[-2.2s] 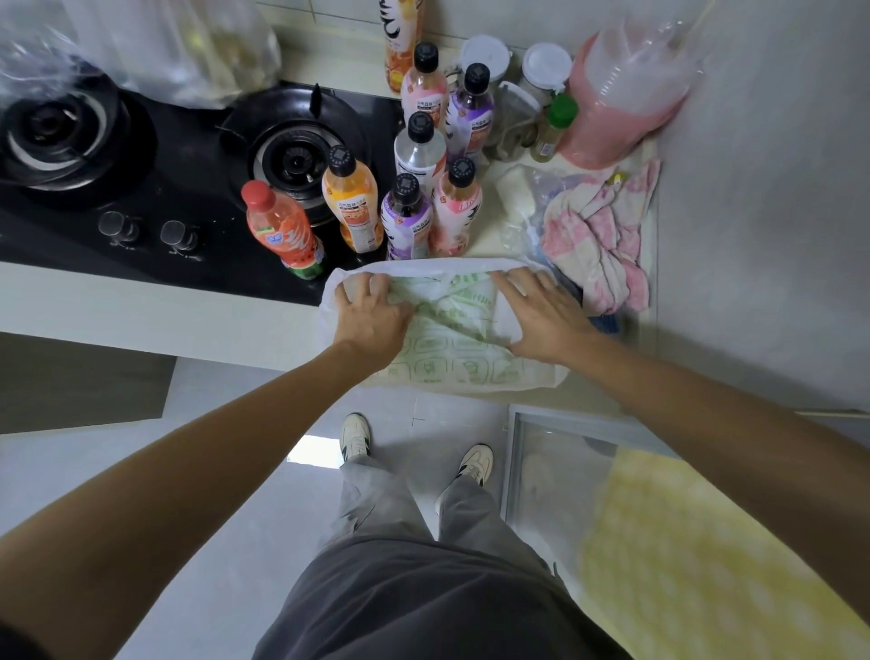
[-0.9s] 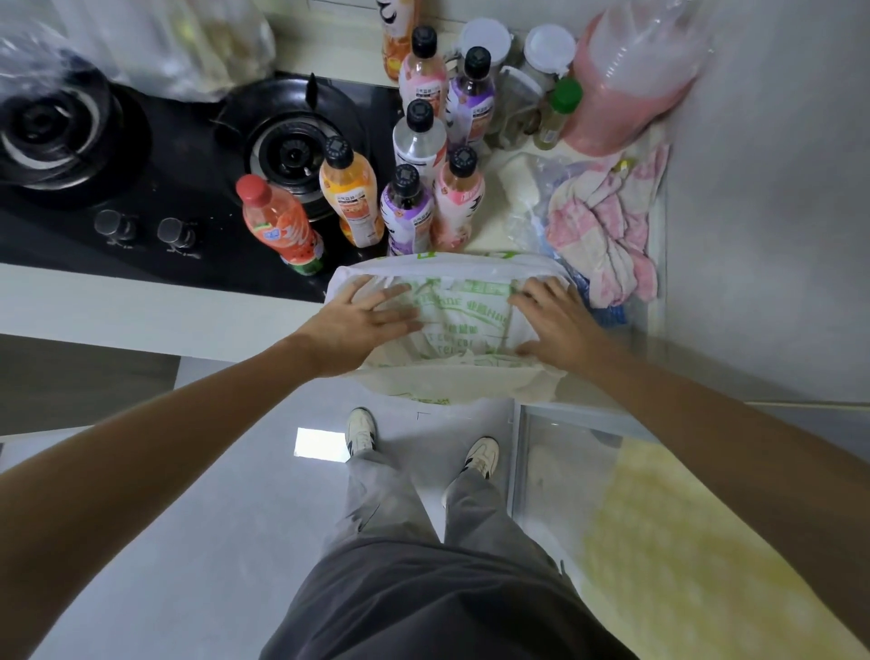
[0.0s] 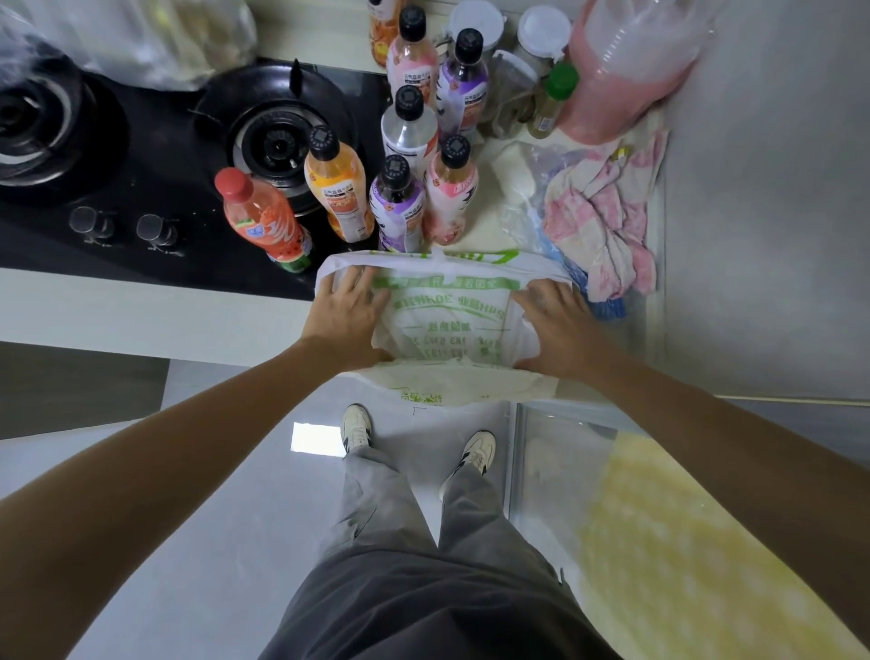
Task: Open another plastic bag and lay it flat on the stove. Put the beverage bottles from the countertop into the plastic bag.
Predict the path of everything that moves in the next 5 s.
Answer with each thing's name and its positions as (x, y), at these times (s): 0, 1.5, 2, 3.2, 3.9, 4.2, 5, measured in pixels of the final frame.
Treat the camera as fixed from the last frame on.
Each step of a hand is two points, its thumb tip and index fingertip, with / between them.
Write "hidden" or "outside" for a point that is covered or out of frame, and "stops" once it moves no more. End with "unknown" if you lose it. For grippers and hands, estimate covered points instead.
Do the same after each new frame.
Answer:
purple drink bottle: (398, 210) (398, 210) (398, 210) (431, 202) (471, 281) (469, 254) (466, 232)
pink drink bottle: (450, 193) (450, 193) (450, 193) (505, 204) (518, 275) (517, 259) (521, 242)
clear drink bottle: (409, 131) (409, 131) (409, 131) (409, 131) (409, 131) (409, 131) (415, 170)
purple drink bottle: (462, 84) (462, 84) (462, 84) (462, 84) (462, 84) (462, 84) (462, 104)
left hand: (395, 355)/(378, 295) (399, 384)/(401, 306) (406, 331)/(400, 290) (456, 160)/(410, 142) (484, 251)/(455, 239) (474, 224)/(451, 210) (434, 95)/(406, 74)
right hand: (512, 373)/(517, 298) (524, 376)/(521, 281) (514, 338)/(525, 275) (503, 148)/(529, 134) (518, 240)/(542, 233) (519, 224)/(542, 215) (465, 63)/(480, 28)

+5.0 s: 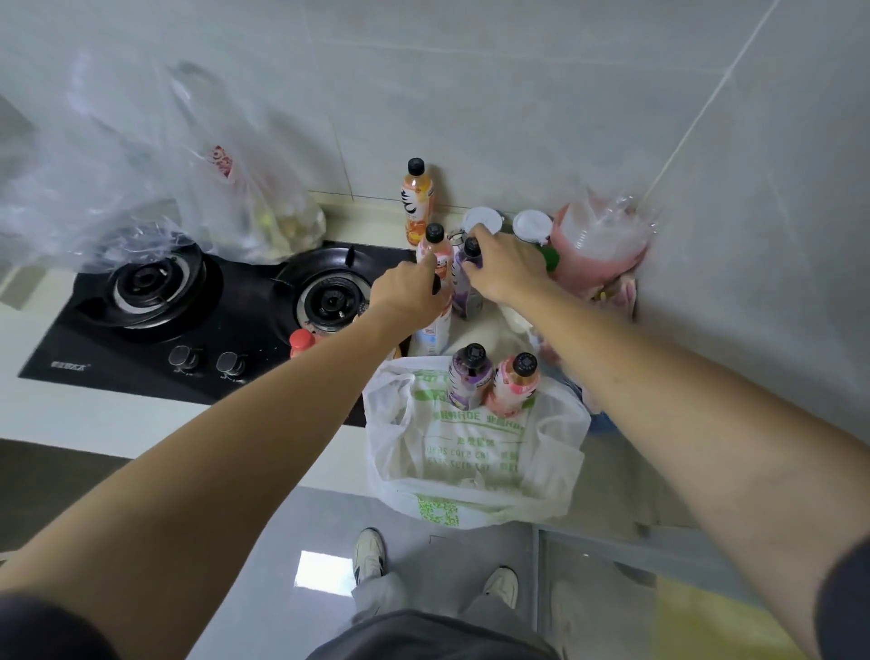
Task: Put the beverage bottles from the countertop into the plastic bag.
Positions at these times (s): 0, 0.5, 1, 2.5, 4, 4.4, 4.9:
clear drink bottle: (432, 323) (428, 317) (418, 319) (470, 427) (473, 415) stops
purple drink bottle: (466, 282) (462, 281) (473, 288) (515, 434) (518, 424) stops
orange drink bottle with black cap: (373, 335) (373, 335) (373, 335) (373, 335) (378, 334) (377, 323) (407, 412)
pink drink bottle: (435, 252) (435, 252) (435, 252) (435, 252) (423, 265) (414, 273) (424, 349)
left hand: (445, 280)/(427, 265) (440, 289)/(426, 275) (429, 282)/(411, 271) (478, 415)/(467, 411) (376, 311)/(366, 300) (381, 295)/(359, 290) (410, 381)/(381, 385)
right hand: (467, 259)/(477, 238) (457, 261)/(474, 247) (468, 247)/(491, 237) (511, 418)/(524, 404) (417, 235)/(428, 230) (411, 238)/(425, 229) (409, 323)/(423, 313)

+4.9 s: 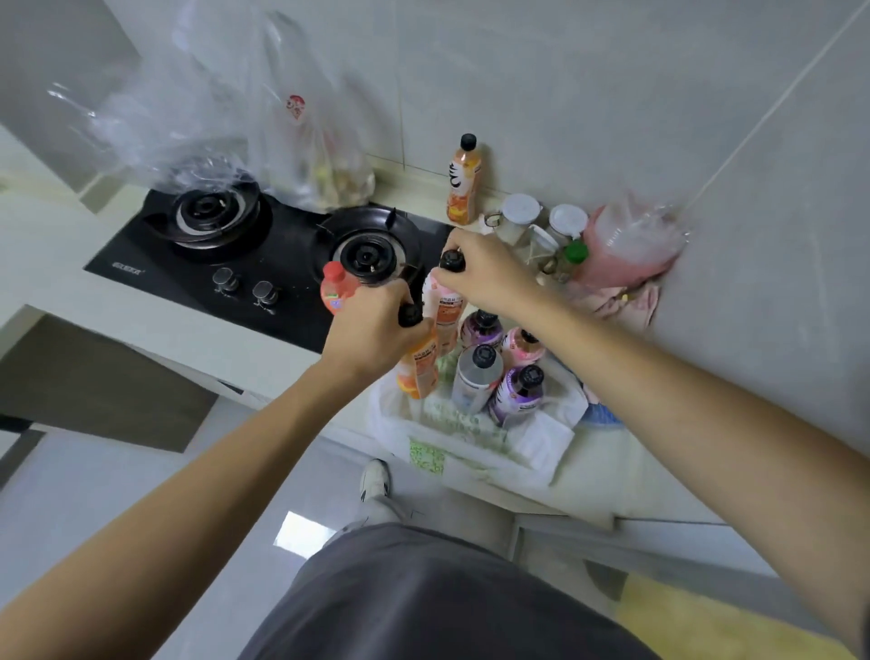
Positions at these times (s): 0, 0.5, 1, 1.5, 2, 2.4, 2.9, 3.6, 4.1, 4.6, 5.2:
orange drink bottle with black cap: (416, 359) (438, 380) (436, 368) (433, 360) stops
pink drink bottle: (443, 299) (440, 325) (441, 320) stops
red drink bottle with red cap: (339, 288) (339, 288) (339, 288) (339, 288) (347, 291) (342, 288) (348, 298) (339, 381) (410, 417) (436, 423) (446, 415)
orange drink bottle with black cap: (464, 181) (464, 181) (464, 181) (464, 181) (463, 183) (458, 186) (457, 208) (448, 296) (498, 429) (482, 453) (482, 435)
left hand: (424, 321)/(398, 319) (446, 355)/(422, 351) (439, 333)/(417, 326) (360, 266)/(340, 253) (360, 273)/(337, 274) (351, 272)/(334, 273) (355, 271)/(338, 269) (370, 338)/(348, 321) (424, 406)/(404, 385) (444, 419)/(430, 400) (458, 407)/(447, 393)
right hand: (435, 271)/(449, 265) (434, 312)/(444, 305) (430, 284)/(452, 288) (447, 222)/(459, 209) (458, 174)/(463, 140) (456, 152)/(463, 145) (457, 168)/(467, 158) (443, 250)/(462, 248) (501, 416)/(522, 412) (485, 441)/(511, 440) (477, 424)/(495, 415)

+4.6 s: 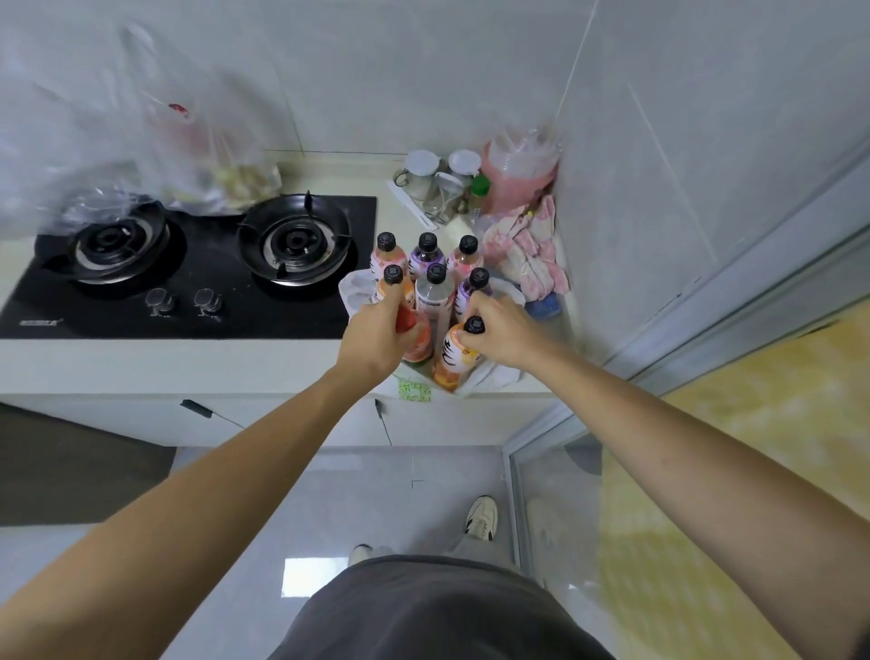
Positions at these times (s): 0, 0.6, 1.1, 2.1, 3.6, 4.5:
white plastic bag with green print: (435, 357) (435, 357) (437, 349) (439, 349) (440, 305) (420, 209)
orange drink bottle with black cap: (458, 354) (453, 342) (455, 337) (455, 337) hidden hidden
left hand: (420, 323)/(404, 311) (428, 314)/(414, 307) (367, 289)/(366, 298) (359, 265)/(356, 280) (367, 95)/(385, 108) (357, 7)/(368, 16)
right hand: (458, 332)/(478, 324) (447, 323)/(458, 311) (524, 290)/(512, 289) (491, 266)/(497, 278) (485, 103)/(477, 114) (451, 18)/(440, 35)

